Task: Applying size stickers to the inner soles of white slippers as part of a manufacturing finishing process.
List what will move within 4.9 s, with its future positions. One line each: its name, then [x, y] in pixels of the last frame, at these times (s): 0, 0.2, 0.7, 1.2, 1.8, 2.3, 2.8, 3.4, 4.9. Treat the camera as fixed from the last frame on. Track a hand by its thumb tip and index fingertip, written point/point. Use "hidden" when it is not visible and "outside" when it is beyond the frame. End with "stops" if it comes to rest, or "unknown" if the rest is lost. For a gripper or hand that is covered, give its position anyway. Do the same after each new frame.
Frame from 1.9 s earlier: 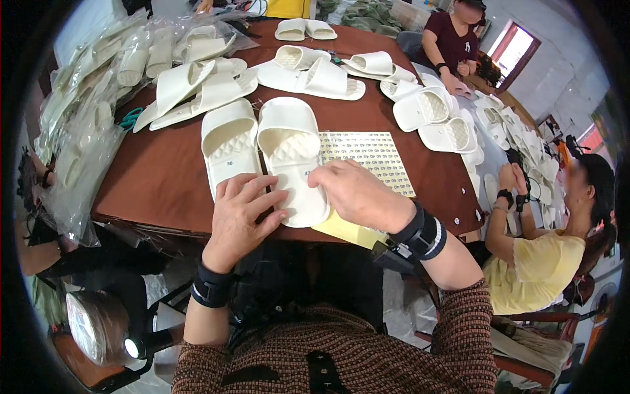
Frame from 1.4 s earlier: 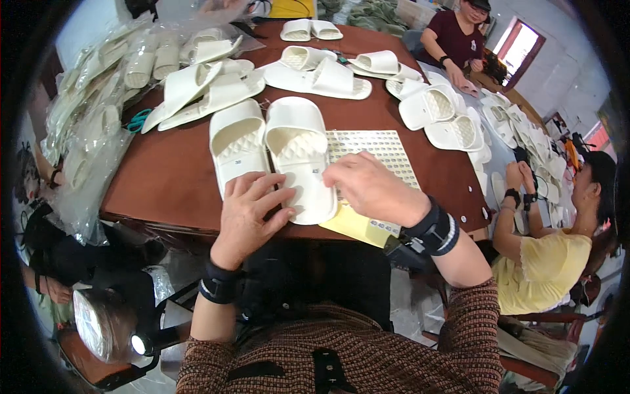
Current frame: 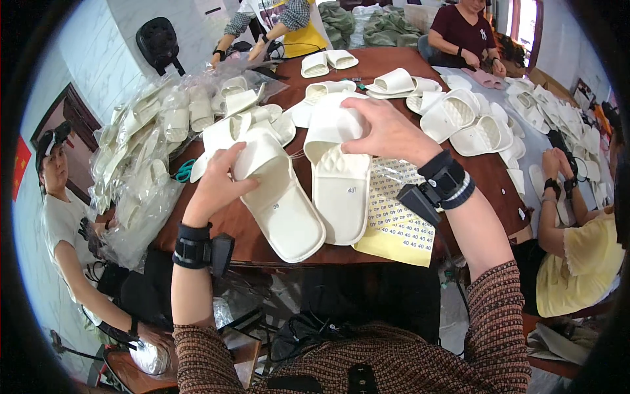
white slipper: [278, 195] [268, 174] [306, 216] [462, 151] [459, 152] [445, 136] [462, 115] [465, 133] [465, 133]
white slipper: [340, 167] [349, 150] [398, 178] [496, 133] [508, 140] [496, 132] [503, 123] stops
white slipper: [219, 141] [219, 141] [219, 141] [219, 141] [219, 141] [219, 141] [219, 141] [225, 139] [331, 212]
left hand: [252, 183]/[243, 144] [244, 165]/[228, 122] [272, 191]/[282, 135] [436, 128]/[427, 80] [388, 230]/[401, 203] [380, 239]/[388, 212] [376, 226]/[378, 198] [221, 146]/[207, 143] [330, 228]/[336, 218]
right hand: [346, 150]/[344, 108] [360, 131]/[365, 83] [393, 162]/[396, 104] [493, 124]/[500, 84] [450, 191]/[460, 150] [455, 189]/[453, 156] [475, 163]/[471, 133] [445, 177]/[440, 150] [381, 184]/[369, 169]

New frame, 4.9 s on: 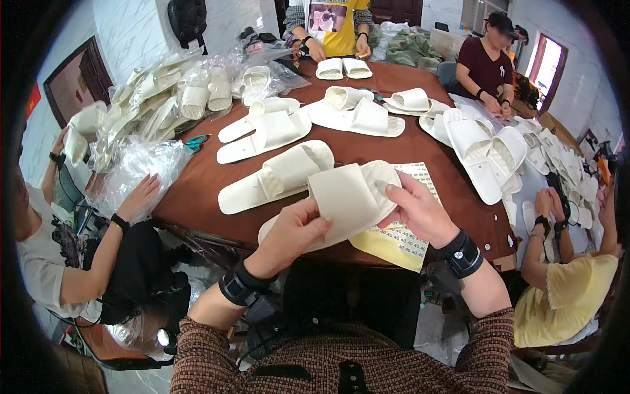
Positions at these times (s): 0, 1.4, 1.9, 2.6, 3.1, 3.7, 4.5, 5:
white slipper: [276, 177] [307, 183] [305, 175] stops
white slipper: [335, 205] [351, 212] [354, 196] stops
left hand: [332, 220]/[338, 212] [305, 245]/[291, 212] [339, 260]/[337, 220] [350, 253]/[344, 218] [350, 252]/[343, 218] unknown
right hand: [386, 187]/[376, 173] [386, 157]/[385, 153] [380, 147]/[382, 141] [364, 202]/[360, 193] [364, 200]/[353, 186] [364, 199]/[349, 187] [355, 201]/[343, 187] [355, 202]/[344, 190]

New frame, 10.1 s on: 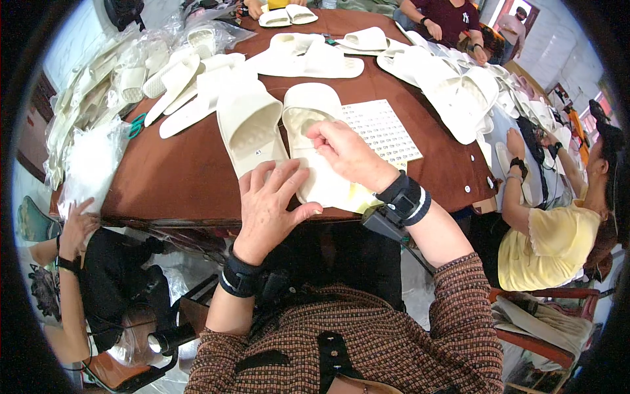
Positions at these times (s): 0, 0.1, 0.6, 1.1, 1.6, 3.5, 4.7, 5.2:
right hand: [320, 145]/[313, 137] [317, 144]/[312, 137] [321, 143]/[314, 133] [326, 143]/[316, 136] [325, 143]/[317, 139] [332, 148]/[323, 143] [336, 172]/[330, 173] [318, 110]/[311, 98]

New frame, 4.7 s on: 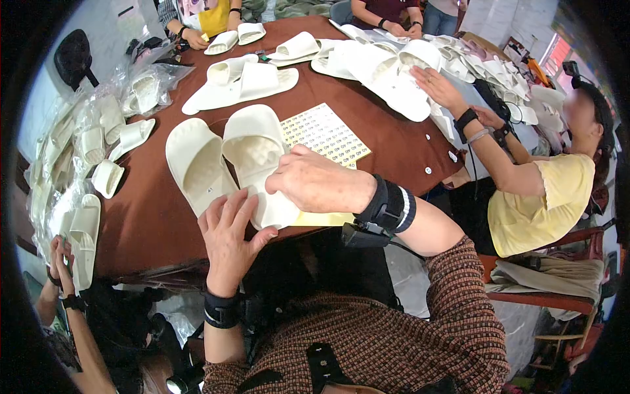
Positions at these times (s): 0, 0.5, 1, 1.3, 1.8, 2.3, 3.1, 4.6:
white slipper: [201, 169] [201, 169] [205, 178] [210, 176] [211, 173] [214, 174] [227, 164] [240, 118]
white slipper: [260, 164] [259, 169] [260, 169] [260, 168] [261, 162] [268, 146] [264, 121] [341, 117]
left hand: [277, 231]/[251, 199] [274, 232]/[249, 201] [204, 214]/[188, 196] [214, 211]/[194, 188] [190, 182]/[175, 156] [196, 177]/[185, 138] [205, 162]/[195, 163] [210, 145]/[217, 146]
right hand: [286, 190]/[281, 192] [255, 134]/[247, 123] [245, 146]/[241, 119] [245, 145]/[248, 114] [255, 136]/[260, 102] [268, 116]/[271, 81] [275, 85]/[290, 43] [346, 103]/[353, 60]

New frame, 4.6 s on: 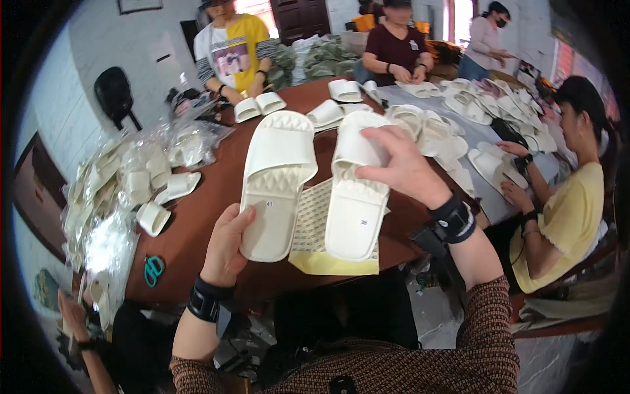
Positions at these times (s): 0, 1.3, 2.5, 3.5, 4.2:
white slipper: [276, 185] [302, 204] [400, 136] [385, 159] [385, 159]
white slipper: [358, 185] [370, 218] [433, 168] [427, 172] [427, 172]
left hand: [251, 207]/[256, 208] [282, 229]/[288, 223] [276, 251]/[267, 227] [223, 214]/[209, 190] [214, 216]/[215, 184]
right hand: [362, 172]/[366, 132] [337, 191]/[333, 185] [435, 129]/[424, 118] [394, 176]/[384, 170] [372, 205]/[364, 201]

